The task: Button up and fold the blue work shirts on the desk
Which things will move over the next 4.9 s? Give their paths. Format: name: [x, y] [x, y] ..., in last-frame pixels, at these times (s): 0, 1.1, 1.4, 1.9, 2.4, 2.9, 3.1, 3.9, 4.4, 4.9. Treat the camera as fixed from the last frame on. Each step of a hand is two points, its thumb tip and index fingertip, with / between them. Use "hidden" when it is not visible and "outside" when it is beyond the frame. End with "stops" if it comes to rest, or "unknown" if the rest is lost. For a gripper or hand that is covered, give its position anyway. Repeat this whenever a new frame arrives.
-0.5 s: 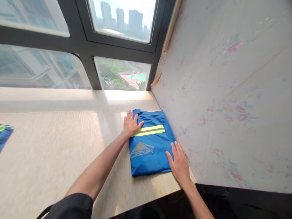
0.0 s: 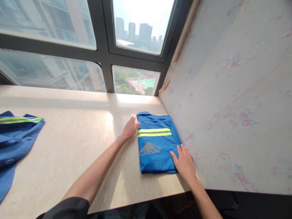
purplish-blue button-up work shirt: [15, 143] [15, 143] [15, 143] [15, 143] outside outside [20, 170] [92, 148] [94, 150] [84, 179]
left hand: [139, 123]/[136, 118] [144, 136]/[144, 131] [107, 149]/[112, 148] unknown
right hand: [171, 151]/[176, 145] [159, 125]/[162, 120] [129, 131]/[129, 122] outside outside [71, 100]/[81, 104] [106, 103]/[111, 104] [155, 131]/[148, 128] [132, 184]/[130, 150] [148, 130]/[147, 127]

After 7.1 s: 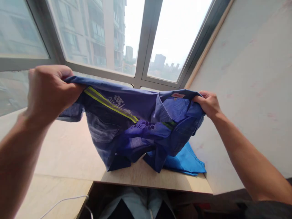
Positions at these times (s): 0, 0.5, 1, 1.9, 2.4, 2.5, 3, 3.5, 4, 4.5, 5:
purplish-blue button-up work shirt: [137, 127] [135, 121] [124, 145] [127, 142] [131, 141] [131, 140] [132, 142] [131, 136] [129, 140] [129, 140] [123, 137]
left hand: [82, 81]/[72, 90] [68, 67]/[68, 66] [107, 122]/[103, 118] [110, 113]/[110, 116] [123, 124]/[123, 122] [118, 130]/[117, 127] [100, 163]/[103, 147] [116, 124]/[114, 120] [105, 151]/[106, 148] [109, 140]/[108, 141] unknown
right hand: [192, 98]/[198, 101] [198, 74]/[200, 73] [147, 110]/[148, 108] [157, 142]/[158, 136] [158, 137]/[156, 135] [160, 142]/[156, 140] [161, 138]/[161, 138] [150, 121]/[150, 115] [148, 145]/[144, 140] [147, 153]/[143, 151] [167, 138]/[168, 138]

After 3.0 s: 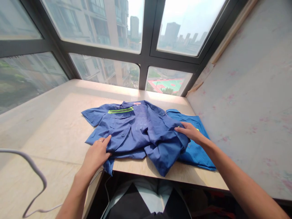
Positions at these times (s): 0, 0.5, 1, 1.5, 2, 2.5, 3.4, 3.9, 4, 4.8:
purplish-blue button-up work shirt: [139, 133] [138, 128] [137, 129] [136, 130] [130, 128] [136, 135] [131, 133] stops
left hand: [108, 152]/[110, 136] [119, 114]/[117, 109] [111, 142]/[112, 138] [114, 131]/[115, 131] unknown
right hand: [174, 130]/[173, 129] [160, 111]/[161, 102] [158, 135]/[153, 129] [156, 143]/[152, 141] [182, 130]/[183, 130] [169, 132]/[167, 130] [141, 119]/[143, 115] [140, 112]/[144, 107] [140, 110]/[144, 106] [142, 106]/[143, 106]

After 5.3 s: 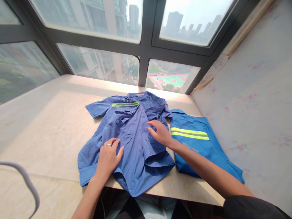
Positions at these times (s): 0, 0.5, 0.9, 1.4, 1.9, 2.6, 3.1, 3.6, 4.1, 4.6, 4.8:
purplish-blue button-up work shirt: [131, 137] [130, 140] [126, 141] [126, 140] [128, 138] [129, 140] [129, 139] [131, 138] [131, 139] [133, 141] [134, 141]
left hand: [122, 147]/[119, 140] [105, 183]/[107, 178] [88, 193]/[88, 198] [116, 158]/[113, 146] [119, 145]/[118, 146] [131, 168]/[133, 171] [137, 175]/[132, 171] [133, 169]/[135, 165] [139, 169]/[134, 166] [143, 173]/[135, 174] [141, 171]/[133, 174]
right hand: [150, 128]/[146, 125] [145, 133]/[148, 129] [134, 136]/[135, 128] [139, 131]/[139, 122] [139, 131]/[139, 122] [140, 131]/[140, 122] [155, 139]/[155, 128] [164, 154]/[163, 160] [159, 148]/[159, 148] [142, 166]/[137, 167] [145, 160]/[143, 160]

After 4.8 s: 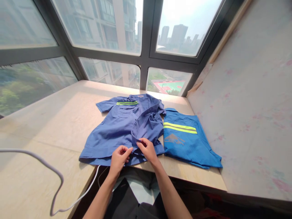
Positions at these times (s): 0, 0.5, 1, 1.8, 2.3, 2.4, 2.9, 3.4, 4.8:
left hand: [133, 148]/[128, 152] [130, 148]/[124, 148] [132, 147]/[130, 147] [133, 146]/[132, 146] [134, 146]/[133, 144] stops

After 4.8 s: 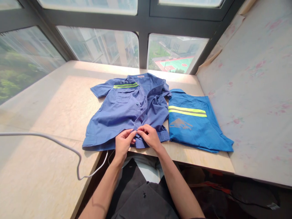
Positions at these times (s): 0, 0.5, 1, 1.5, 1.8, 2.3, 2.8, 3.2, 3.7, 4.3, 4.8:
purplish-blue button-up work shirt: [131, 111] [131, 111] [131, 112] [130, 113] [131, 113] [129, 114] [125, 115] [121, 117] [127, 121] stops
left hand: [137, 131]/[135, 130] [137, 132]/[136, 131] [136, 136]/[135, 137] [135, 138]/[135, 141] [136, 139]/[136, 143] [111, 140]/[114, 140] [86, 148]/[80, 153] [97, 146]/[92, 142] [112, 147]/[105, 141] [134, 128]/[137, 124] [133, 127]/[135, 127]
right hand: [138, 131]/[137, 133] [138, 131]/[138, 134] [140, 131]/[140, 135] [139, 132]/[140, 135] [138, 132]/[140, 134] [142, 144]/[141, 132] [159, 137]/[153, 129] [172, 126]/[164, 121] [163, 149]/[158, 146] [141, 122]/[133, 115] [140, 125]/[134, 123]

